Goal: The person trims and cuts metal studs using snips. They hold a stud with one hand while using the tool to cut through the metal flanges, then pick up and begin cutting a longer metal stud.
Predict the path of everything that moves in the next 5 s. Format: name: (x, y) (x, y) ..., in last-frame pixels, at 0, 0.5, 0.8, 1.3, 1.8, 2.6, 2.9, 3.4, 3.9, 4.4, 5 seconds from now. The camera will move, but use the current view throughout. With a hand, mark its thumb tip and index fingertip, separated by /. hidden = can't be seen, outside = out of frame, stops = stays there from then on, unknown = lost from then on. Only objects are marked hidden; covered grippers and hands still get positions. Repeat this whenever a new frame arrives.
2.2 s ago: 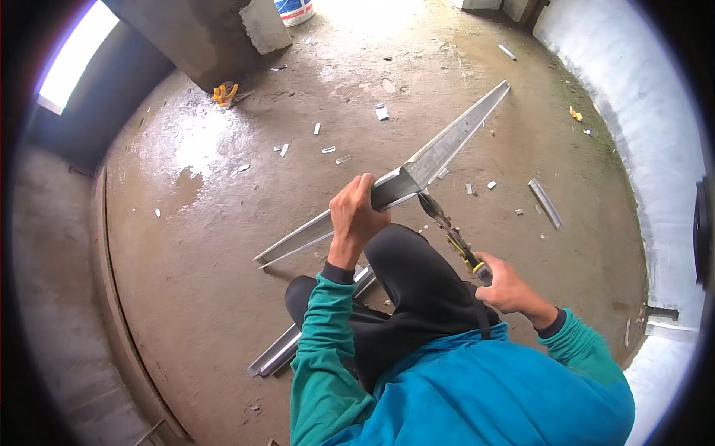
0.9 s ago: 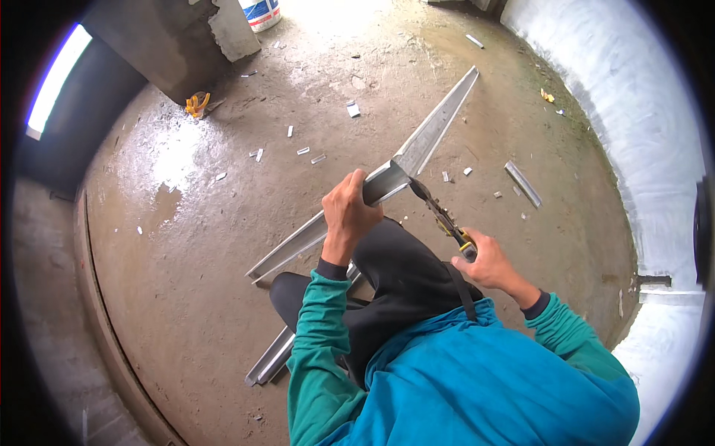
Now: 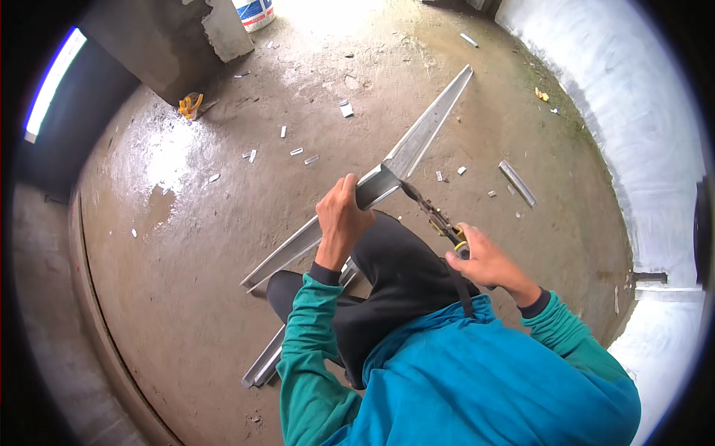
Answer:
yellow and black tin snips: (440, 222) (437, 222) (437, 226) (431, 221) (425, 210) (414, 204) (402, 198) (394, 171) (490, 251) (487, 255) (479, 247)
short metal stud: (313, 231) (311, 235) (311, 235) (311, 235) (310, 233) (308, 229) (299, 225) (256, 212) (257, 240) stops
long metal stud: (431, 122) (431, 123) (431, 123) (431, 124) (431, 122) (428, 119) (421, 114) (405, 127) (405, 127) (425, 123) (373, 190)
left hand: (361, 202)/(355, 185) (362, 203)/(358, 188) (361, 204)/(359, 188) (360, 203)/(356, 190) (359, 201)/(355, 186) (356, 197)/(354, 180) (349, 190)/(343, 167) (293, 169)/(290, 152) (305, 212)/(290, 193) (386, 178)/(373, 168) (267, 296)/(264, 280)
right hand: (447, 258)/(458, 228) (444, 256)/(452, 231) (446, 267)/(457, 233) (436, 256)/(445, 230) (432, 248)/(436, 223) (420, 236)/(426, 217) (405, 229)/(409, 217) (403, 199)/(402, 180) (490, 270)/(495, 255) (484, 270)/(495, 256) (477, 265)/(484, 249)

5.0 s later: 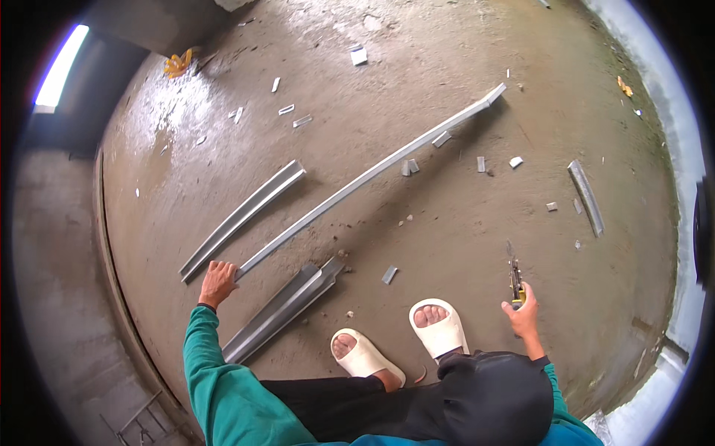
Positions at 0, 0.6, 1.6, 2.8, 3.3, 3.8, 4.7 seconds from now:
yellow and black tin snips: (515, 279) (504, 281) (473, 275) (472, 275) (469, 278) (473, 275) (478, 269)
long metal stud: (371, 175) (347, 210) (416, 247) (423, 247) (420, 249) (424, 246) (403, 256)
left hand: (239, 285)/(235, 268) (375, 218)/(367, 196) (451, 236)/(448, 228) (459, 238)/(453, 231) (440, 239)/(444, 231) (436, 252)/(435, 234) (437, 232)/(439, 227)
right hand: (504, 304)/(521, 282) (493, 306)/(509, 282) (469, 310)/(476, 293) (465, 308)/(474, 288) (467, 309)/(472, 291) (470, 306)/(474, 295) (471, 303)/(476, 290)

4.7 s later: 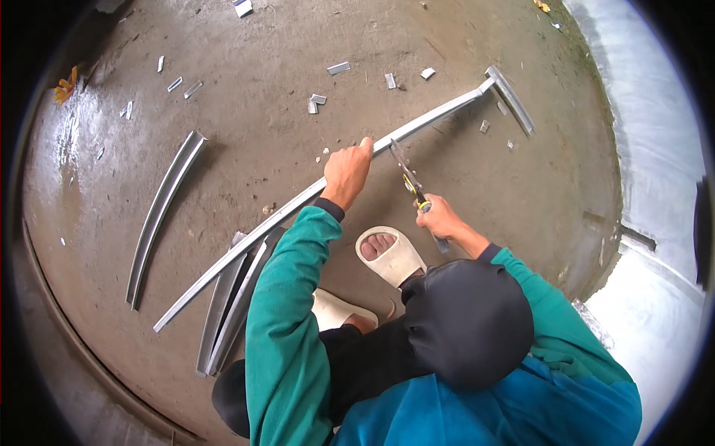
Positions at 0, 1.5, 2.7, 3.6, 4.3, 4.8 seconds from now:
yellow and black tin snips: (412, 185) (405, 177) (401, 185) (398, 175) (414, 193) (401, 172)
long metal stud: (327, 181) (318, 176) (323, 176) (310, 170) (313, 144) (307, 152)
left hand: (359, 157)/(360, 152) (349, 149)/(349, 146) (349, 154)/(351, 149) (338, 147)/(342, 141) (354, 140)/(327, 134) (355, 139)/(318, 144)
right hand: (416, 221)/(417, 208) (404, 201)/(413, 200) (405, 217)/(407, 204) (397, 200)/(408, 196) (419, 228)/(420, 215) (408, 207)/(413, 200)

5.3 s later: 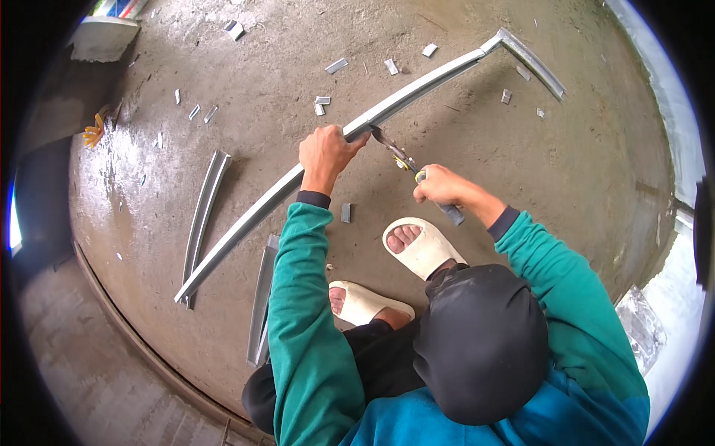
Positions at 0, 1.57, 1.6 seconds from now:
right hand: (418, 197)/(426, 196) (429, 209)/(432, 201) (428, 208)/(432, 202)

